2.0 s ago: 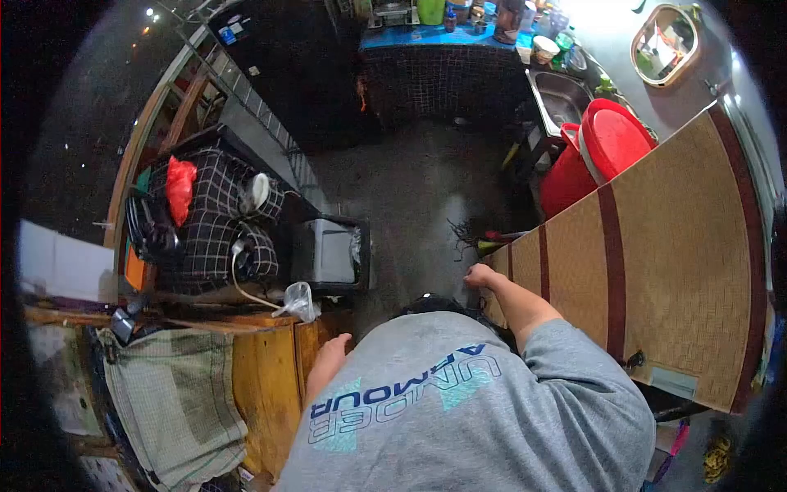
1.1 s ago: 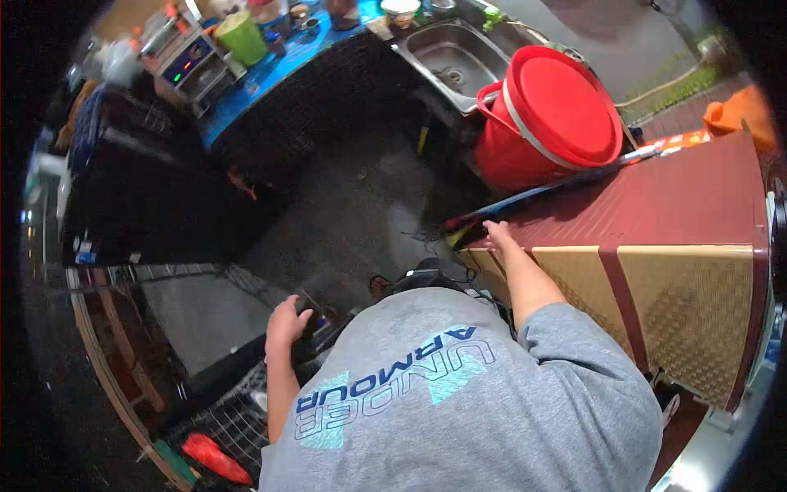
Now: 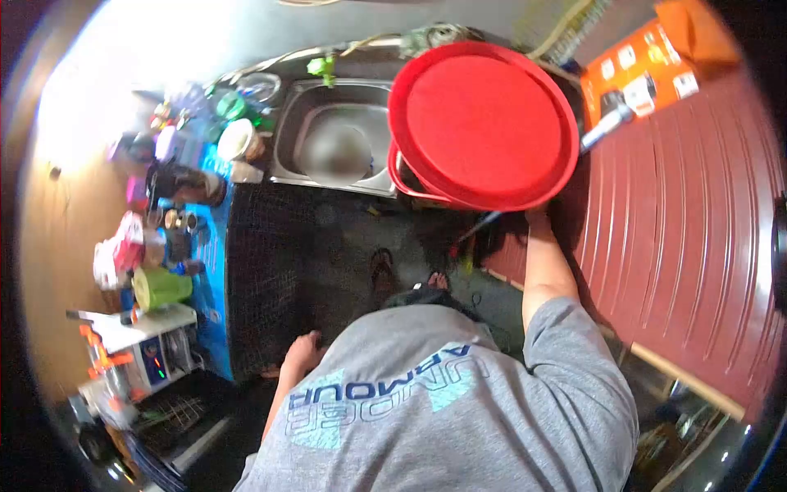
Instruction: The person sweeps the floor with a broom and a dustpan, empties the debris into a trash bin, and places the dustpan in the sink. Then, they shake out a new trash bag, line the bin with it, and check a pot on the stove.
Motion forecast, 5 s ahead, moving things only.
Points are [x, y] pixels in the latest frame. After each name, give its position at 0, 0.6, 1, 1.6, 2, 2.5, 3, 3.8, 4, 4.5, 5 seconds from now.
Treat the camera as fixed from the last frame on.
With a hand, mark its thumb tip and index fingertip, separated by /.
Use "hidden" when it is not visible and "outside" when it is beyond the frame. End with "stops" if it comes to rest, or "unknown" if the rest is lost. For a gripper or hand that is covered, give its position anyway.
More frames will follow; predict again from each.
mop with grey handle: [494, 216] [419, 226] [406, 222] [381, 257] [376, 265] [385, 263] [396, 238] [497, 208] [504, 195] [476, 224] [476, 224]
broom with blue handle and orange head: [470, 252] hidden hidden hidden hidden hidden [515, 252] [503, 372] [509, 379] [493, 327] [375, 314]
left hand: [326, 349]/[319, 338] [462, 248]/[477, 219] [392, 207]/[397, 202] [367, 236]/[367, 227] [362, 234]/[363, 227] [364, 228]/[368, 220] [389, 214]/[392, 198] [579, 216]/[570, 206] [591, 193]/[590, 169] [543, 409]/[572, 403] [351, 339]/[347, 331]
right hand: [534, 173]/[529, 170] [430, 241]/[439, 231] [509, 227]/[508, 220] [511, 174]/[510, 172] [502, 164]/[501, 163] [501, 179]/[501, 178] [489, 248]/[489, 246] [491, 367]/[490, 370] [494, 382]/[491, 385] [478, 364]/[483, 364] [358, 336]/[361, 334]

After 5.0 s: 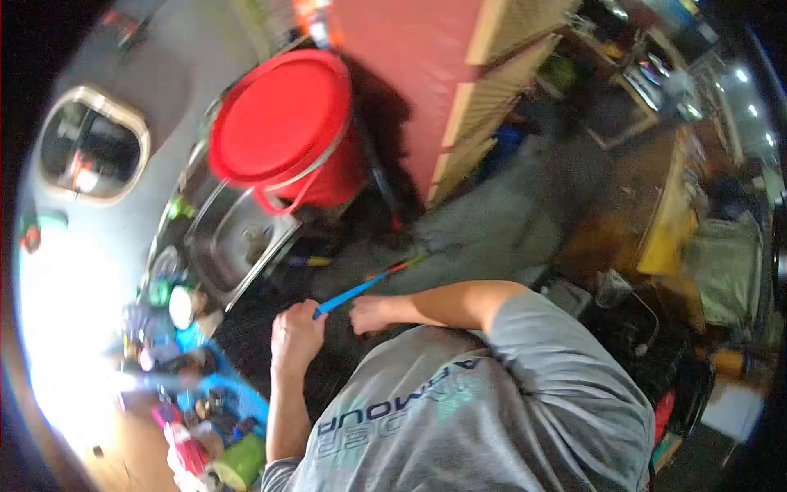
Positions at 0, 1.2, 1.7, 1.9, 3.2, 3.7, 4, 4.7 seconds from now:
broom with blue handle and orange head: [348, 295] [274, 378] [274, 345] [299, 318] [329, 298] [340, 312] [340, 308] [347, 336]
blue dustpan with yellow handle: [310, 261] [314, 275] [385, 292] [394, 289] [385, 283] [387, 282] [386, 283] [392, 289]
left hand: [325, 315]/[315, 311] [259, 428]/[261, 424] [243, 395]/[240, 393] [263, 366]/[263, 355] [307, 348]/[304, 338] [320, 367]/[320, 361] [325, 360]/[322, 354] [330, 387]/[332, 384]
right hand: [369, 329]/[370, 326] [328, 293]/[332, 294] [404, 316]/[411, 313] [413, 320]/[419, 320] [413, 317]/[420, 314] [410, 310]/[415, 312] [407, 310]/[413, 311] [403, 314]/[410, 306]

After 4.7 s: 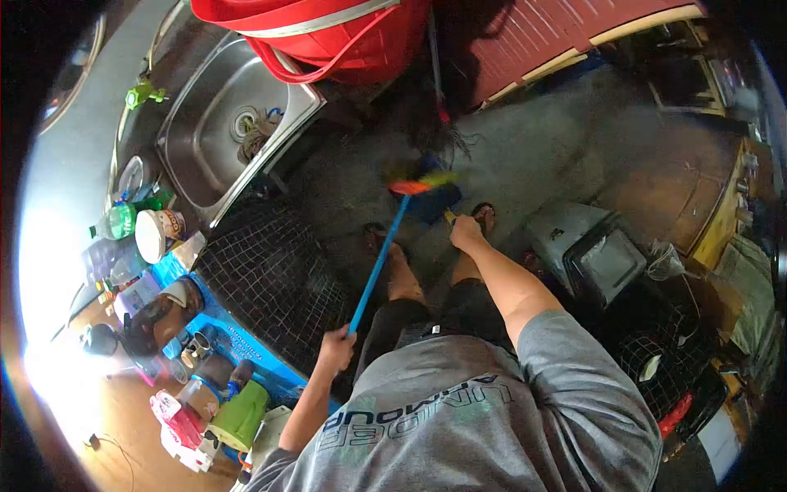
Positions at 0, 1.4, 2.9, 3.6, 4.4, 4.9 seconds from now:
broom with blue handle and orange head: [379, 263] [370, 286] [688, 123] [681, 74] [651, 12] [649, 24]
blue dustpan with yellow handle: [433, 200] [424, 191] [635, 153] [675, 131] [681, 102] [682, 89]
left hand: [354, 336]/[355, 328] [317, 360]/[318, 349] [659, 126]/[657, 128] [667, 84]/[665, 85] [655, 26]/[652, 26] [652, 39]/[646, 36]
right hand: [453, 239]/[462, 228] [454, 255]/[463, 252] [652, 200]/[648, 209] [695, 169]/[693, 177] [702, 147]/[700, 150] [704, 128]/[700, 133]

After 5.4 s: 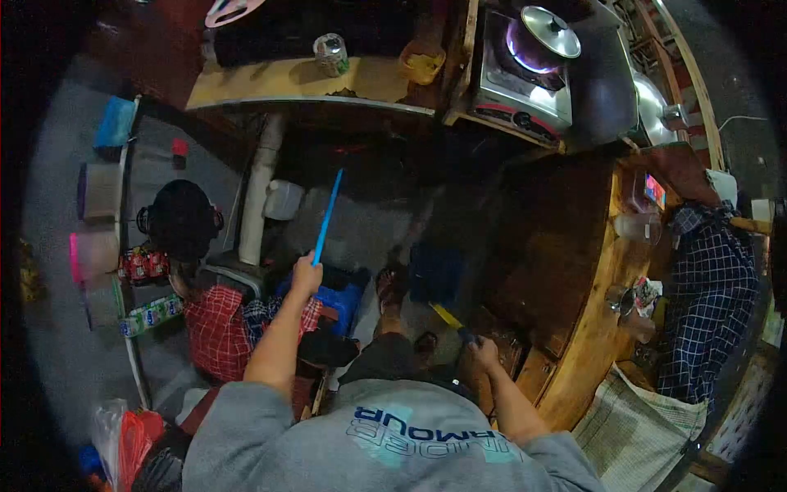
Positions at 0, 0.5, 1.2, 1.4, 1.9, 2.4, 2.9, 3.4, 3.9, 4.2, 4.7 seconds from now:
broom with blue handle and orange head: [328, 215] [353, 255] [420, 276] [421, 278] [416, 279] [395, 284] [392, 224] [383, 277] [465, 217] [425, 243] [444, 250]
blue dustpan with yellow handle: [437, 277] [444, 247] [482, 243] [482, 243] [482, 243] [482, 243] [472, 242] [473, 253] [456, 278] [460, 290] [466, 307]
left hand: [318, 265]/[313, 253] [336, 318]/[331, 300] [400, 341]/[390, 327] [402, 344]/[395, 334] [402, 347]/[392, 336] [384, 350]/[372, 334] [387, 276]/[378, 264] [336, 342]/[335, 327] [436, 227]/[435, 220] [380, 256]/[378, 247] [405, 271]/[402, 261]
right hand: [471, 344]/[476, 339] [456, 302]/[462, 302] [523, 224]/[529, 224] [539, 138]/[545, 144] [524, 129]/[523, 130] [529, 152]/[537, 159] [509, 274]/[517, 278] [489, 305]/[491, 302] [466, 339]/[469, 343] [465, 351]/[466, 354] [466, 363]/[465, 368]

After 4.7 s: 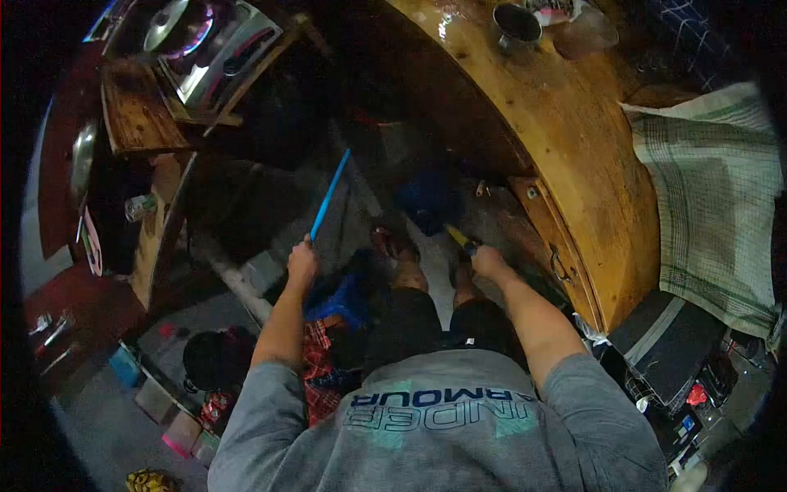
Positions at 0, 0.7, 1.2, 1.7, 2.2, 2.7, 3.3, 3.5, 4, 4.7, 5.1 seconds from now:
broom with blue handle and orange head: [328, 197] [325, 233] [319, 227] [339, 224] [312, 264] [365, 283] [328, 243] [391, 276] [340, 222] [355, 210] [393, 301]
blue dustpan with yellow handle: [429, 203] [456, 219] [453, 217] [450, 212] [447, 212] [449, 209] [457, 216] [458, 218] [465, 223] [460, 225] [458, 235]
left hand: [314, 248]/[309, 242] [311, 307]/[305, 301] [304, 305]/[303, 301] [325, 295]/[326, 290] [308, 339]/[304, 330] [359, 348]/[352, 341] [331, 296]/[332, 301] [374, 339]/[371, 336] [338, 282]/[333, 274] [348, 264]/[343, 257] [370, 366]/[364, 358]
right hand: [472, 256]/[479, 259] [499, 274]/[502, 276] [491, 270]/[496, 271] [489, 267]/[494, 266] [488, 263]/[493, 266] [481, 255]/[483, 256] [487, 259]/[485, 247] [488, 261]/[488, 244] [497, 267]/[496, 265] [495, 267]/[491, 254] [490, 270]/[493, 269]

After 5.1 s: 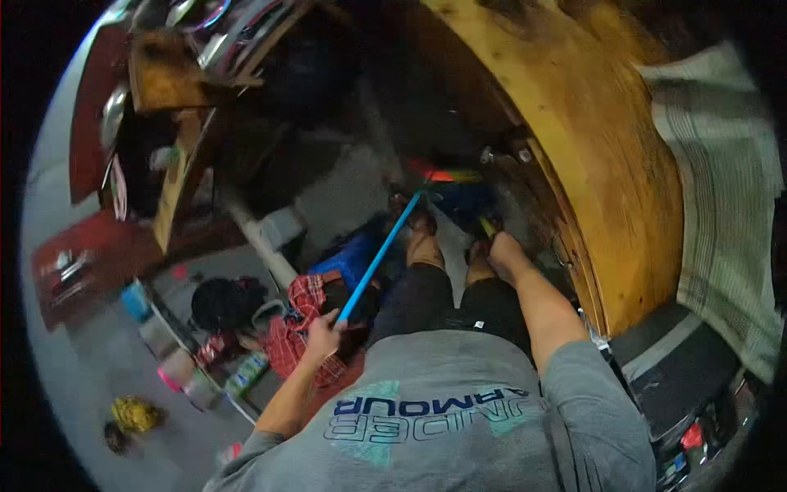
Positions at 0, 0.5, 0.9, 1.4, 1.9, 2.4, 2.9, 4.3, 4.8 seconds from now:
broom with blue handle and orange head: [379, 258] [265, 264] [232, 244] [263, 217] [241, 233] [256, 241] [310, 221] [376, 326] [425, 241]
blue dustpan with yellow handle: [465, 204] [465, 197] [400, 176] [357, 170] [375, 170] [386, 171] [422, 183] [458, 285] [484, 297]
left hand: [344, 320]/[341, 312] [266, 334]/[259, 321] [245, 268]/[245, 268] [281, 251]/[280, 250] [258, 252]/[258, 251] [260, 296]/[258, 288] [334, 263]/[329, 257] [345, 364]/[348, 351] [437, 277]/[428, 268]
right hand: [490, 244]/[495, 243] [516, 233]/[525, 235] [456, 211]/[466, 204] [417, 197]/[429, 189] [437, 197]/[449, 193] [440, 201]/[455, 197] [481, 216]/[484, 215] [480, 310]/[485, 317] [505, 354]/[511, 352]

